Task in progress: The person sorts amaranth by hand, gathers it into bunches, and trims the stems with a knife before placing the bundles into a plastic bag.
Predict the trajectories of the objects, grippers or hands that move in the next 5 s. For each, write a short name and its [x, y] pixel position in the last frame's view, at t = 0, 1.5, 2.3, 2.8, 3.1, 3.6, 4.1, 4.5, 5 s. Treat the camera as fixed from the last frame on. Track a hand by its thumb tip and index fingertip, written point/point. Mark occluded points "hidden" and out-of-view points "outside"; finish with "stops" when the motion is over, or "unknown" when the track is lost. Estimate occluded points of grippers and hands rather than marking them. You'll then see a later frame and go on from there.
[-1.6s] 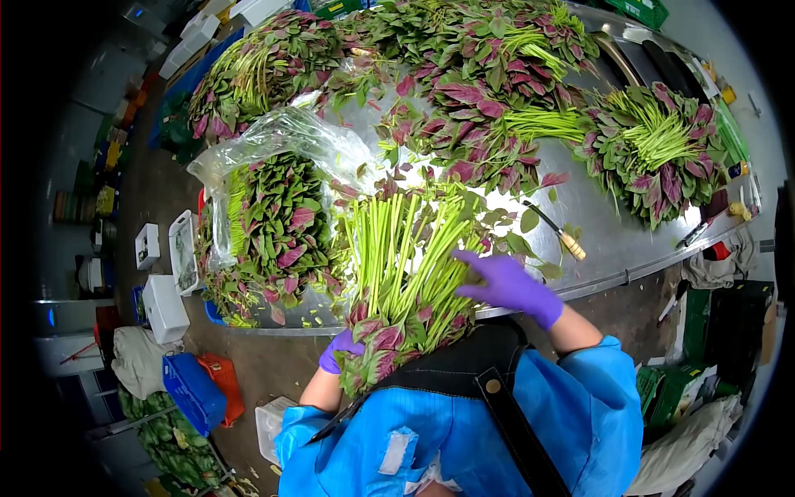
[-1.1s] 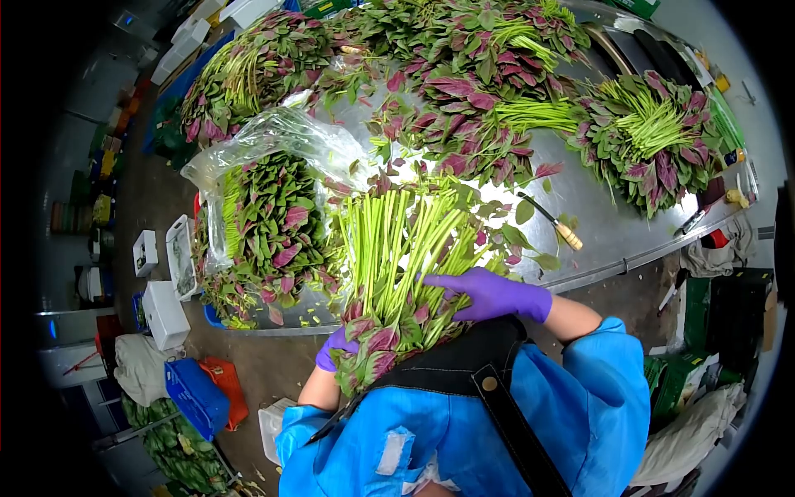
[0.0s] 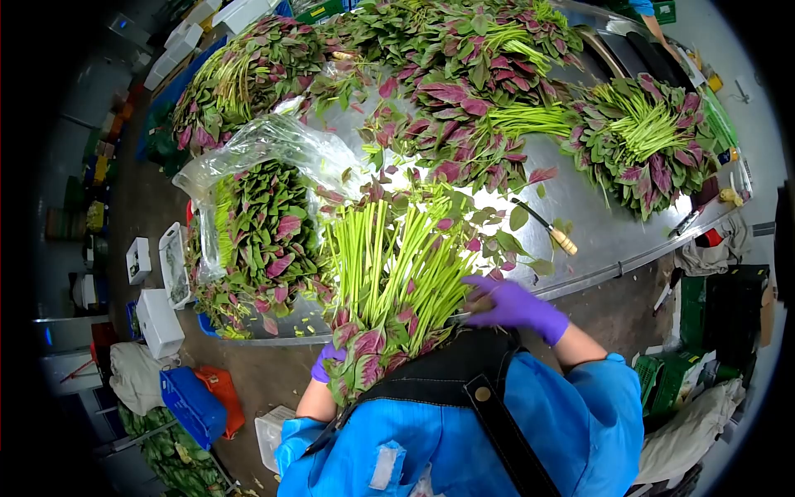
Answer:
large bunch of amaranth: [391, 288] [393, 295] [396, 295] [398, 295] [413, 308] [374, 308] [408, 298] [401, 313] [400, 318]
right hand: [472, 317]/[467, 284] [502, 231]/[507, 227] [493, 301]/[480, 289] [444, 308]/[429, 297] [479, 271]/[462, 265] [465, 318]/[446, 302] [503, 244]/[497, 220] [423, 309]/[418, 297] [490, 197]/[483, 154]

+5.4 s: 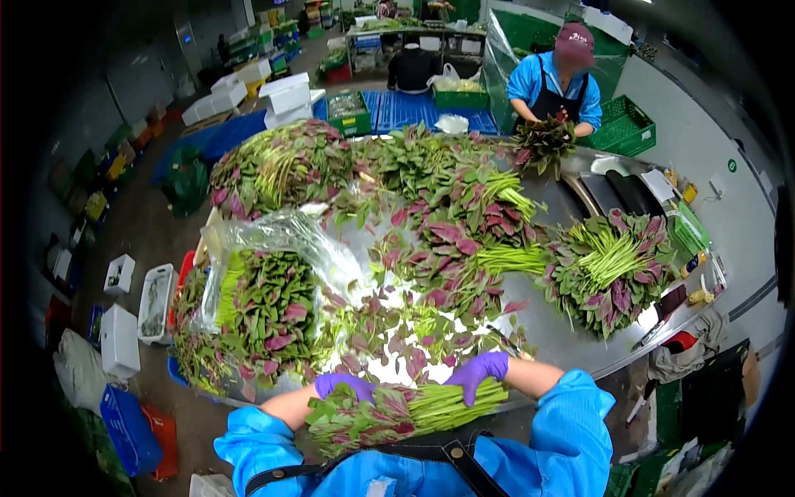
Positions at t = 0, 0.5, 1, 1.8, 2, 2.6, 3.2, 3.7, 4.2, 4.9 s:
large bunch of amaranth: [397, 414] [393, 413] [391, 412] [416, 345] [391, 329] [386, 352] [394, 352] [419, 347] [494, 316] [416, 373]
small bunch of amaranth: hidden hidden hidden hidden hidden hidden hidden [379, 364] [333, 358] [334, 381]
left hand: [360, 408]/[381, 401] [369, 403]/[388, 397] [380, 406]/[396, 397] [417, 404]/[429, 394] [397, 371]/[409, 365] [391, 389]/[403, 382] [394, 389]/[407, 382] [404, 392]/[412, 385] [342, 405]/[348, 392] [413, 414]/[433, 413]
right hand: [468, 411]/[433, 403] [464, 428]/[433, 415] [459, 419]/[427, 397] [450, 404]/[433, 386] [419, 376]/[406, 374] [410, 391]/[404, 381] [418, 395]/[413, 382] [426, 399]/[418, 388] [507, 376]/[498, 361] [436, 418]/[427, 415]

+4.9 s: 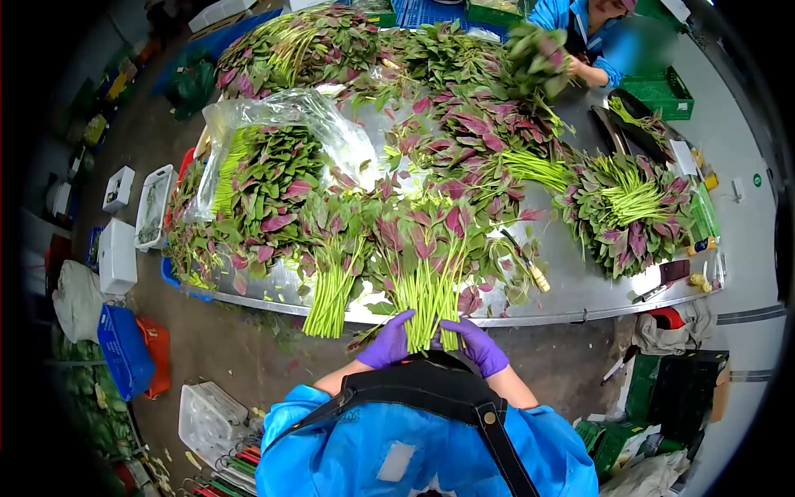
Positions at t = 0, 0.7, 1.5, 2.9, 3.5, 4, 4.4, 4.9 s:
large bunch of amaranth: [425, 267] [428, 268] [391, 214] [430, 258] [426, 258] [423, 260] stops
left hand: [415, 314]/[437, 315] [436, 329]/[441, 319] [409, 263]/[418, 257] [435, 320]/[445, 313] [435, 324]/[443, 316] [434, 323]/[441, 314] [432, 322]/[439, 313] [430, 317]/[440, 309]
right hand: [441, 321]/[430, 317] [441, 322]/[434, 323] [559, 249]/[548, 247] [495, 304]/[499, 291] [471, 290]/[475, 269] [470, 315]/[472, 317] [426, 279]/[426, 250] [420, 272]/[422, 256]

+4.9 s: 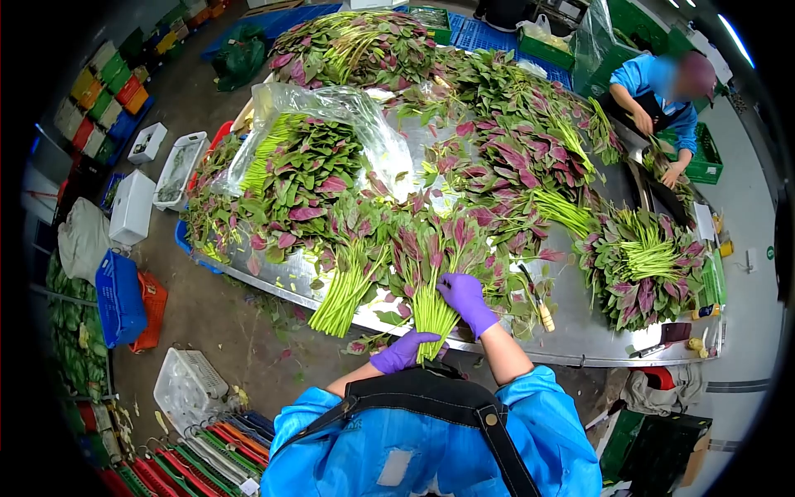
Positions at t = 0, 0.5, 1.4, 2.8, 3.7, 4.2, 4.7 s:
right hand: [436, 290]/[440, 275] [440, 289]/[443, 279] [452, 320]/[448, 320] [510, 337]/[513, 328] [439, 315]/[453, 315] [447, 319]/[447, 312] [426, 306]/[439, 294]

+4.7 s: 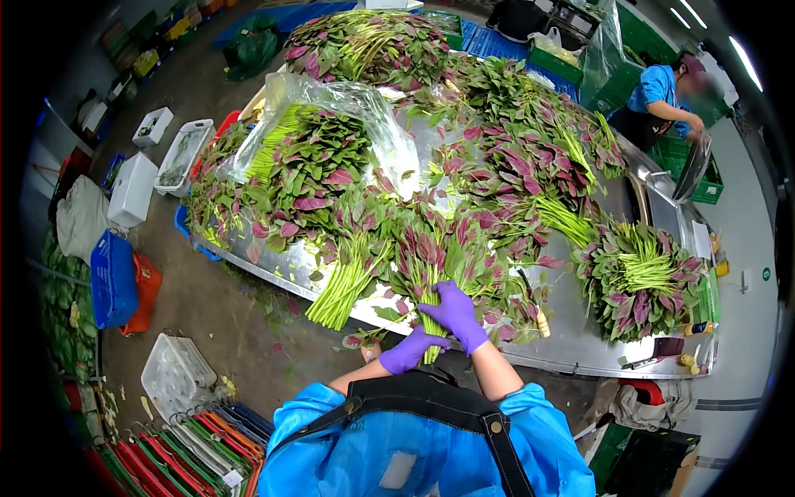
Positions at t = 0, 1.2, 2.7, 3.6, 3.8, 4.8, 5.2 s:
large bunch of amaranth: [437, 271] [432, 276] [443, 277] [477, 283] [468, 290] [455, 288] [452, 285]
left hand: [447, 344]/[452, 330] [444, 336]/[452, 331] [447, 336]/[452, 335] [440, 339]/[428, 317] [431, 330]/[436, 328] [445, 350]/[453, 348] [454, 353]/[459, 345]
right hand: [426, 303]/[439, 292] [444, 302]/[444, 302] [483, 311]/[485, 316] [434, 308]/[423, 306] [445, 319]/[433, 315] [456, 352]/[455, 354] [466, 303]/[484, 292]

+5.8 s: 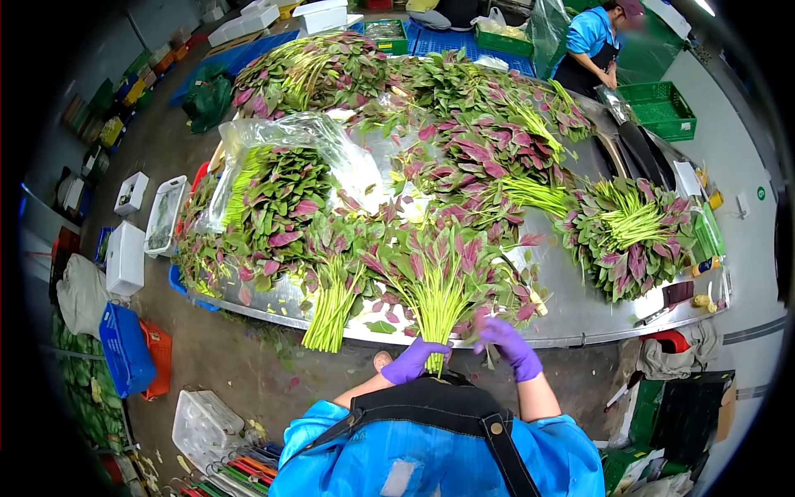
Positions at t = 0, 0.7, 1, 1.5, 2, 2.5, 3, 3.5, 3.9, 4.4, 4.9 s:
large bunch of amaranth: [437, 283] [437, 281] [437, 281] [435, 290] [468, 195] [495, 91] [506, 117] stops
small bunch of amaranth: [335, 282] [335, 282] [335, 282] [335, 282] [335, 282] [335, 282] [335, 282] [344, 269] [346, 268] [390, 263] [396, 265]
left hand: [448, 347]/[452, 340] [449, 347]/[447, 338] [446, 347]/[446, 338] [437, 357]/[444, 356] [495, 286]/[492, 267] [552, 216]/[536, 188] [485, 259]/[473, 251] [351, 322]/[307, 301] [346, 316]/[342, 303] [385, 301]/[395, 299] [395, 307]/[408, 307]
right hand: [480, 329]/[473, 320] [435, 294]/[440, 285] [438, 329]/[439, 324] [447, 348]/[447, 362] [475, 274]/[498, 232] [540, 114]/[536, 94] [538, 108]/[529, 99] [480, 220]/[469, 205] [366, 324]/[358, 311] [402, 309]/[394, 307] [411, 312]/[401, 309]

